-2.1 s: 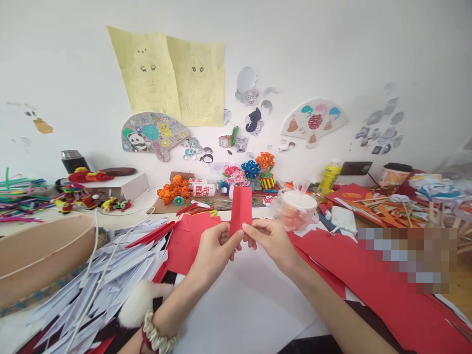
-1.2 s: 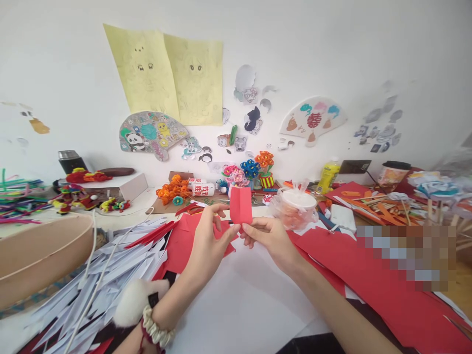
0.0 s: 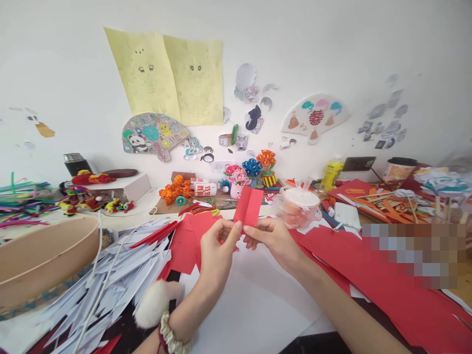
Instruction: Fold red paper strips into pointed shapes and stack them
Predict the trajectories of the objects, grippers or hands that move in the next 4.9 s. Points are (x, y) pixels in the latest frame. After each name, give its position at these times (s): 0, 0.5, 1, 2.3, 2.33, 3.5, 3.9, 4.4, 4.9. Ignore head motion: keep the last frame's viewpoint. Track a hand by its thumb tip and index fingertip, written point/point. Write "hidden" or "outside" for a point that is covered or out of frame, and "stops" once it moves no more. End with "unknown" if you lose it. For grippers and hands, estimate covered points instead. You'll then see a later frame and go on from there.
left hand: (243, 224)/(242, 232) (244, 224)/(241, 237) (241, 223)/(239, 236) (241, 224)/(238, 237) (241, 224)/(239, 235) (240, 224)/(233, 236) (241, 225)/(235, 237) (247, 228)/(242, 246) (249, 230)/(246, 249)

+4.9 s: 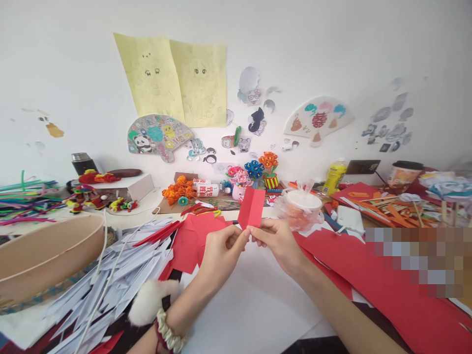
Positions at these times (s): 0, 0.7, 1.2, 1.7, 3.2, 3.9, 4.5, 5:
small folded red paper: (251, 209) (254, 210) (246, 209) (249, 229) (252, 239) (252, 241) stops
left hand: (250, 231)/(248, 249) (250, 230)/(249, 247) (248, 228)/(248, 242) (241, 225)/(239, 220) (242, 226)/(239, 230) (243, 227)/(239, 233) (238, 225)/(237, 233) (242, 228)/(239, 234)
right hand: (249, 228)/(250, 237) (252, 225)/(254, 239) (256, 216)/(252, 234) (245, 233)/(244, 238) (244, 234)/(239, 236) (242, 234)/(243, 243) (243, 237)/(241, 242) (244, 235)/(241, 238)

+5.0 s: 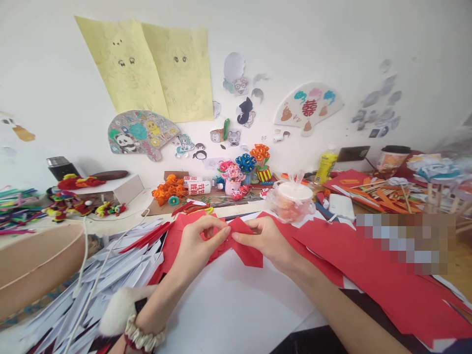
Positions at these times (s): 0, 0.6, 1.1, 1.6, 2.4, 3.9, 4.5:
small folded red paper: (244, 243) (244, 244) (245, 244) (246, 241) (236, 209) stops
left hand: (230, 228)/(228, 234) (231, 228)/(228, 237) (228, 224)/(225, 238) (234, 231)/(224, 252) (234, 225)/(227, 235) (227, 229)/(231, 230) (228, 221)/(229, 227)
right hand: (233, 235)/(230, 238) (232, 237)/(231, 242) (232, 237)/(231, 240) (235, 234)/(236, 241) (235, 225)/(235, 230) (240, 221)/(237, 226) (236, 226)/(233, 225)

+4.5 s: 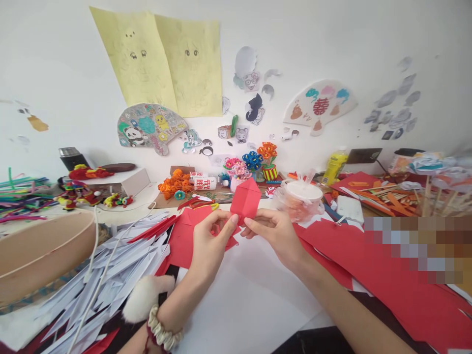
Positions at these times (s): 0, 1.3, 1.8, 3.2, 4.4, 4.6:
left hand: (237, 216)/(236, 222) (245, 220)/(241, 228) (244, 221)/(238, 228) (244, 223)/(239, 231) (249, 224)/(250, 236) (249, 227)/(246, 237)
right hand: (244, 221)/(241, 220) (246, 223)/(245, 232) (245, 224)/(243, 231) (244, 228)/(243, 234) (248, 223)/(250, 230) (247, 223)/(250, 231)

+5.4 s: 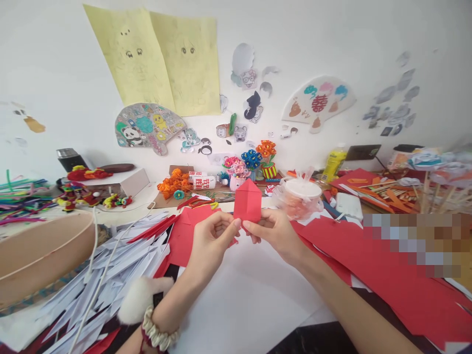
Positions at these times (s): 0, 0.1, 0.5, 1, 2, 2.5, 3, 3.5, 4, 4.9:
small folded red paper: (248, 204) (245, 205) (240, 206) (243, 205) (246, 213) (245, 227) (251, 251) (254, 253) stops
left hand: (244, 220)/(238, 229) (242, 220)/(237, 230) (240, 219)/(234, 230) (241, 220)/(236, 230) (237, 219)/(234, 229) (238, 224)/(231, 228) (239, 245)/(241, 249) (241, 247)/(246, 251) (242, 251)/(250, 247) (244, 254)/(255, 253)
right hand: (244, 225)/(245, 229) (242, 227)/(243, 230) (247, 216)/(244, 237) (243, 222)/(244, 238) (244, 212)/(243, 223) (254, 220)/(257, 220) (260, 244)/(257, 243) (263, 243)/(259, 247) (269, 248)/(261, 250) (267, 249)/(260, 253)

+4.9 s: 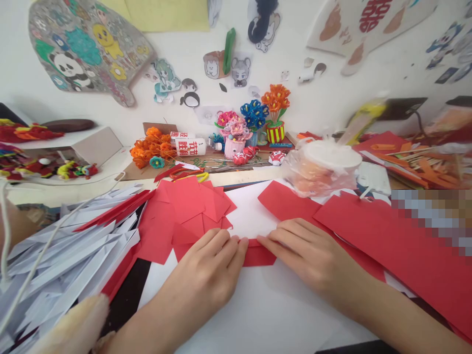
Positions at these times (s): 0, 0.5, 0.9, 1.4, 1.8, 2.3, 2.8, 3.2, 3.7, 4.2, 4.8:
small folded red paper: (254, 253) (254, 253) (254, 254) (254, 254) (252, 254) (252, 252) (251, 251) (245, 253) (240, 258) (238, 229) (239, 234)
left hand: (239, 256)/(254, 247) (241, 256)/(249, 248) (239, 257)/(249, 243) (239, 257)/(247, 242) (226, 242)/(243, 241) (201, 246)/(240, 245) (236, 235)/(237, 237) (238, 243)/(237, 240) (231, 247)/(231, 257) (225, 230)/(230, 231) (226, 225)/(222, 217)
right hand: (274, 247)/(261, 247) (274, 246)/(264, 246) (274, 247)/(261, 243) (277, 246)/(263, 242) (268, 257)/(266, 241) (269, 254)/(276, 246) (265, 241)/(276, 248) (249, 245)/(258, 248) (245, 238)/(247, 249) (249, 219)/(248, 190) (249, 257)/(264, 256)

